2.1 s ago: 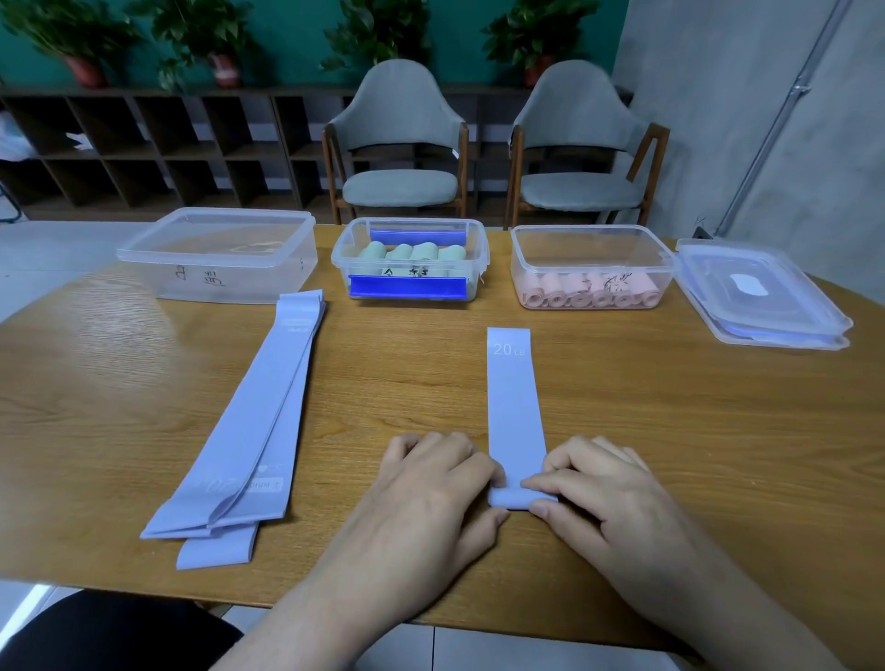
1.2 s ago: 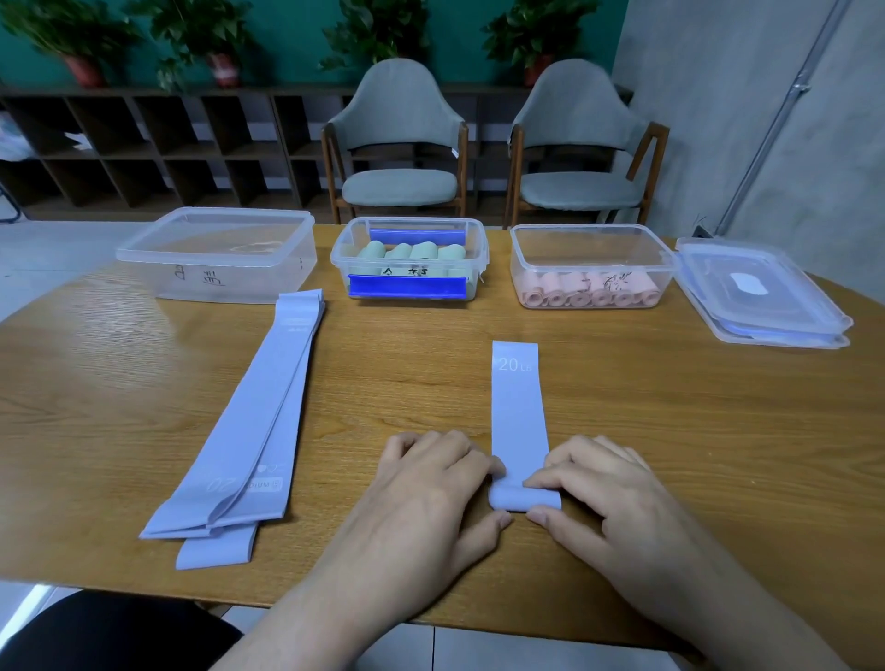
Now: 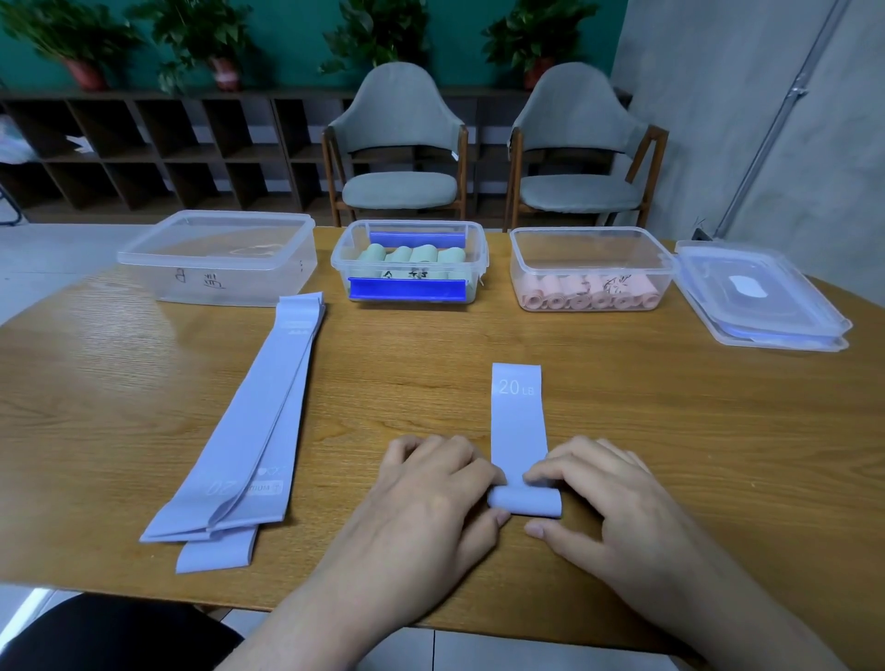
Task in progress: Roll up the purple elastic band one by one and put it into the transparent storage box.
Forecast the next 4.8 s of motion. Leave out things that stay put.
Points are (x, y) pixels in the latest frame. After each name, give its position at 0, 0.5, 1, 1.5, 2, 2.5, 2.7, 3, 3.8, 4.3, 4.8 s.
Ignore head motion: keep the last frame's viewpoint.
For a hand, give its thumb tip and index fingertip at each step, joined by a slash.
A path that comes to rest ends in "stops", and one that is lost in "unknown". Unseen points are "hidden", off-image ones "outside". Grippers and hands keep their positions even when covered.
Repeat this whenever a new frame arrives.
purple elastic band: (520, 444) (522, 447) (521, 450) (520, 456) (522, 462) (523, 470) (524, 475) (524, 477) (525, 474) (525, 456) (521, 432)
left hand: (507, 503)/(507, 489) (505, 503)/(505, 488) (503, 503)/(503, 481) (508, 506)/(508, 477) (507, 506)/(506, 471) (507, 513)/(505, 477) (502, 504)/(504, 480) (504, 509)/(506, 480) (509, 491)/(511, 466) (515, 470)/(515, 439) (515, 442)/(524, 398)
right hand: (528, 529)/(523, 495) (531, 527)/(530, 500) (530, 520)/(528, 498) (531, 510)/(526, 494) (537, 511)/(527, 495) (534, 513)/(524, 496) (527, 526)/(526, 488) (533, 515)/(523, 490) (534, 489)/(528, 474) (531, 468)/(519, 450) (513, 450)/(515, 417)

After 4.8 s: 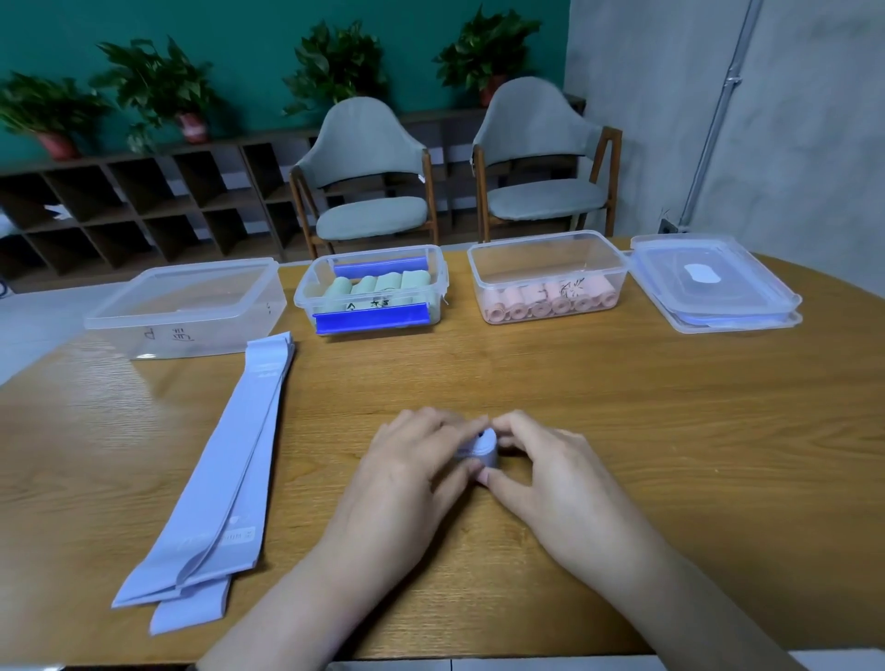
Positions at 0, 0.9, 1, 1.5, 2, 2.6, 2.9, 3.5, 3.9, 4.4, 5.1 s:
purple elastic band: (481, 448) (254, 347) (172, 328) (111, 368) outside (321, 343) (434, 356) (433, 322) (493, 342) (504, 393) (490, 393)
large transparent storage box: (191, 309) (191, 309) (191, 309) (191, 312) (146, 285) (483, 343) (562, 352) (576, 360) stops
left hand: (477, 459)/(481, 414) (242, 342)/(248, 340) (157, 324)/(163, 327) (92, 357)/(100, 358) outside (300, 328)/(330, 335) (421, 338)/(434, 352) (423, 303)/(434, 316) (425, 374)/(443, 368) (485, 396)/(477, 400) (473, 397)/(478, 395)
right hand: (475, 468)/(474, 435) (323, 370)/(317, 344) (280, 355)/(284, 340) (204, 325)/(212, 306) (155, 287)/(182, 291) (532, 360)/(573, 370) (635, 388)/(673, 401) (437, 318)/(424, 320) (491, 343)/(506, 347) (492, 362)/(517, 351) (484, 386)/(505, 382)

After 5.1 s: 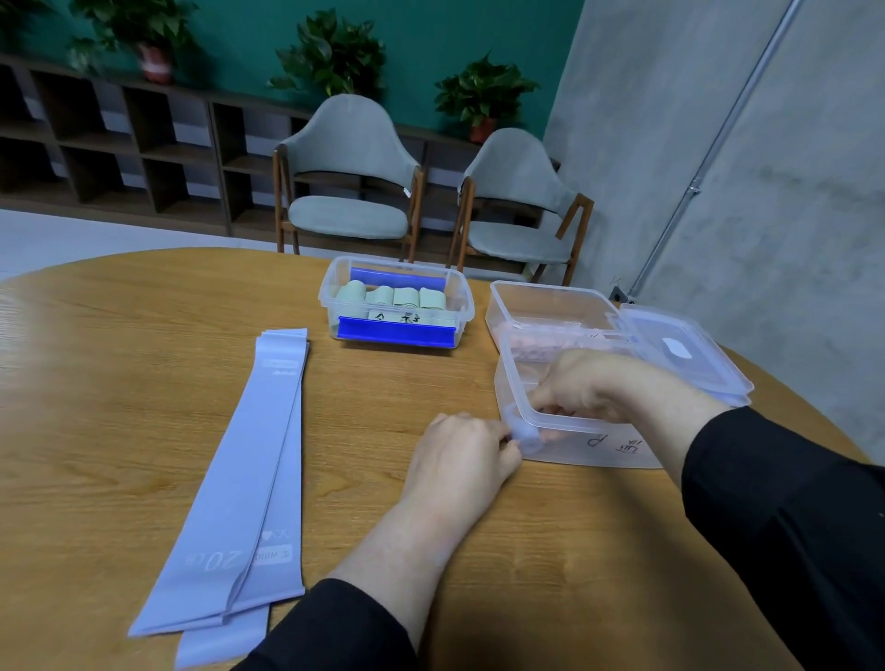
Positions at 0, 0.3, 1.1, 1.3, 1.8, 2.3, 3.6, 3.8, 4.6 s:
purple elastic band: (242, 475) (242, 475) (242, 475) (252, 464) (237, 451) (271, 464) (458, 492) (457, 487) (451, 473)
left hand: (518, 433)/(513, 429) (500, 423)/(494, 443) (262, 414)/(257, 390) (263, 415)/(258, 387) (252, 417)/(253, 395) (269, 475)/(257, 471) (419, 437)/(419, 417) (417, 407)/(430, 392) (415, 424)/(421, 401)
right hand: (524, 422)/(539, 421) (546, 372)/(557, 392) (293, 383)/(289, 356) (292, 355)/(291, 325) (346, 337)/(331, 311) (419, 388)/(399, 379) (486, 528)/(480, 486) (480, 532)/(461, 528) (471, 562)/(461, 551)

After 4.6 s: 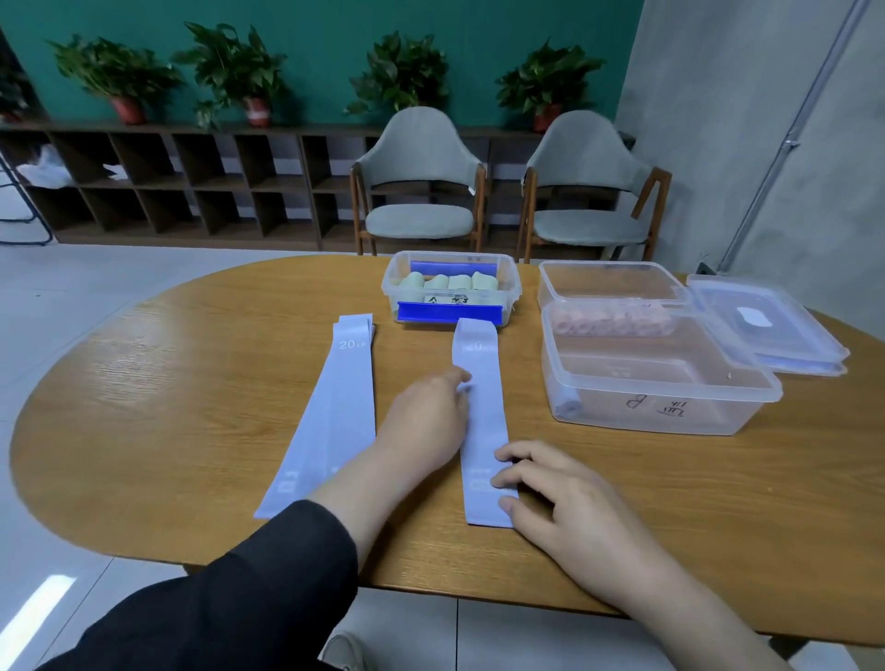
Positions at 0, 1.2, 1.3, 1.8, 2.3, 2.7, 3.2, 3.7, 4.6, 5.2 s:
purple elastic band: (483, 422) (476, 440) (474, 439) (475, 438) stops
left hand: (460, 388)/(466, 370) (452, 540)/(451, 529) (453, 533)/(447, 530) (447, 532)/(440, 529) (448, 508)/(439, 519) (447, 514)/(442, 509) (448, 507)/(443, 508) (447, 500)/(446, 502) (452, 492)/(451, 500) (452, 494)/(453, 494)
right hand: (503, 500)/(495, 491) (483, 547)/(487, 547) (482, 545)/(489, 549) (481, 543)/(482, 538) (484, 522)/(483, 533) (481, 527)/(481, 521) (486, 511)/(481, 517) (487, 503)/(480, 510) (483, 510)/(483, 499) (483, 515)/(480, 499)

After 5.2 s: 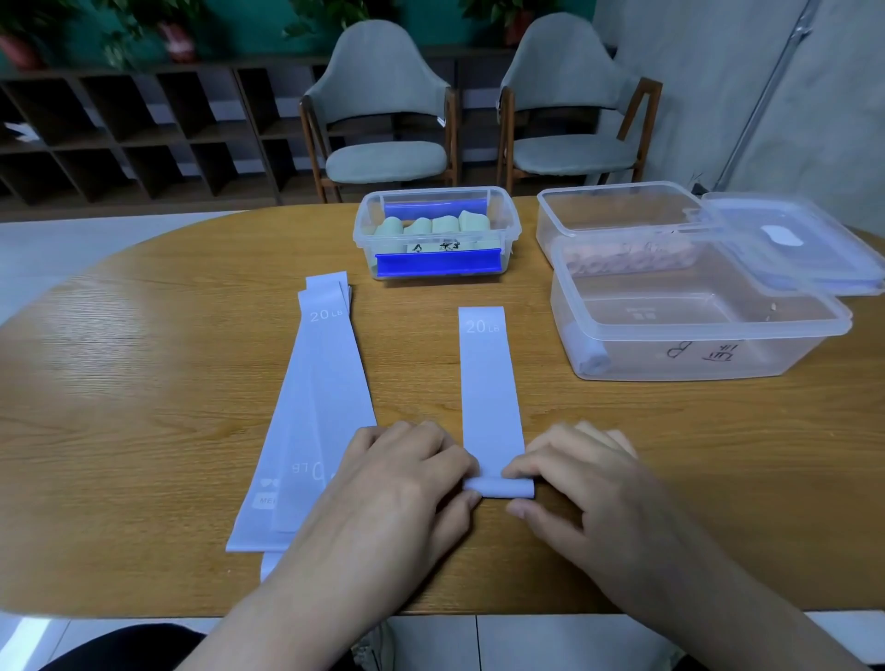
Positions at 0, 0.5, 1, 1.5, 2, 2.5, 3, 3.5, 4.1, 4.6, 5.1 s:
purple elastic band: (491, 404) (491, 404) (491, 408) (488, 411) (486, 415) (485, 418) (486, 422) (486, 428) (488, 432) (488, 439) (489, 443)
left hand: (474, 489)/(473, 484) (473, 486)/(472, 484) (473, 485)/(472, 482) (475, 486)/(476, 481) (479, 493)/(477, 469) (475, 493)/(478, 470) (473, 488)/(477, 472) (473, 490)/(477, 469) (471, 486)/(475, 471) (473, 488)/(476, 469) (477, 489)/(476, 462)
right hand: (515, 508)/(507, 487) (514, 499)/(510, 475) (514, 499)/(509, 480) (516, 498)/(509, 478) (517, 489)/(508, 474) (518, 486)/(507, 475) (516, 493)/(506, 467) (516, 497)/(506, 471) (516, 490)/(504, 464) stops

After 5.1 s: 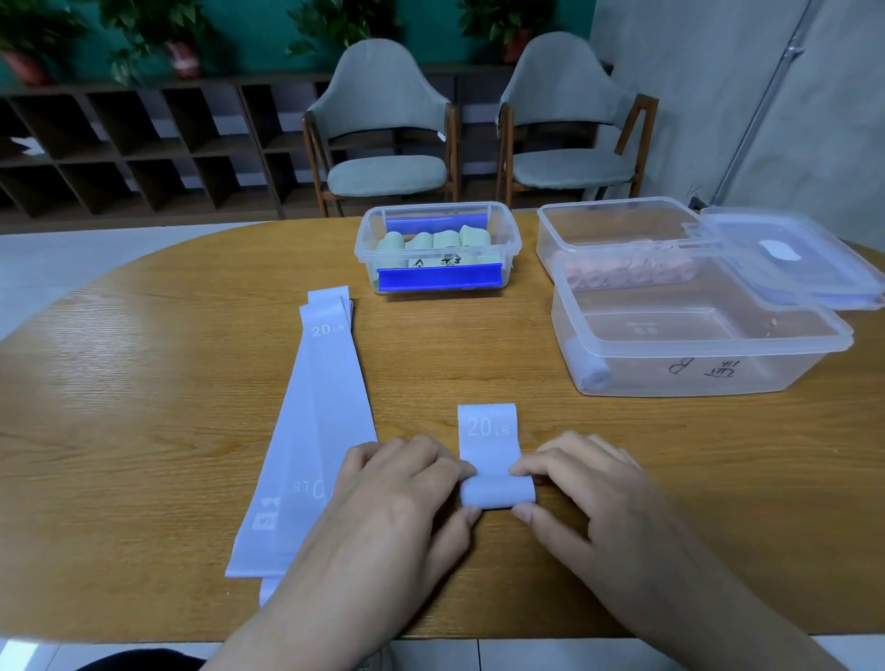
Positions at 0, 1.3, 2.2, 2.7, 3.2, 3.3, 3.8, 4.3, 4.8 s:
purple elastic band: (492, 461) (496, 481) (498, 468) (493, 447) (529, 441) (538, 442) (577, 438) (621, 288) (590, 315)
left hand: (480, 509)/(479, 480) (480, 516)/(478, 484) (471, 466)/(475, 468) (488, 464)/(482, 416) (517, 445)/(529, 406) (529, 451)/(546, 406) (572, 416)/(589, 397) (575, 362)/(548, 314) unknown
right hand: (520, 509)/(509, 482) (518, 510)/(507, 486) (513, 476)/(507, 468) (499, 472)/(487, 427) (525, 455)/(526, 437) (535, 457)/(533, 437) (584, 441)/(568, 413) (634, 289)/(645, 296) (594, 323)/(604, 315)

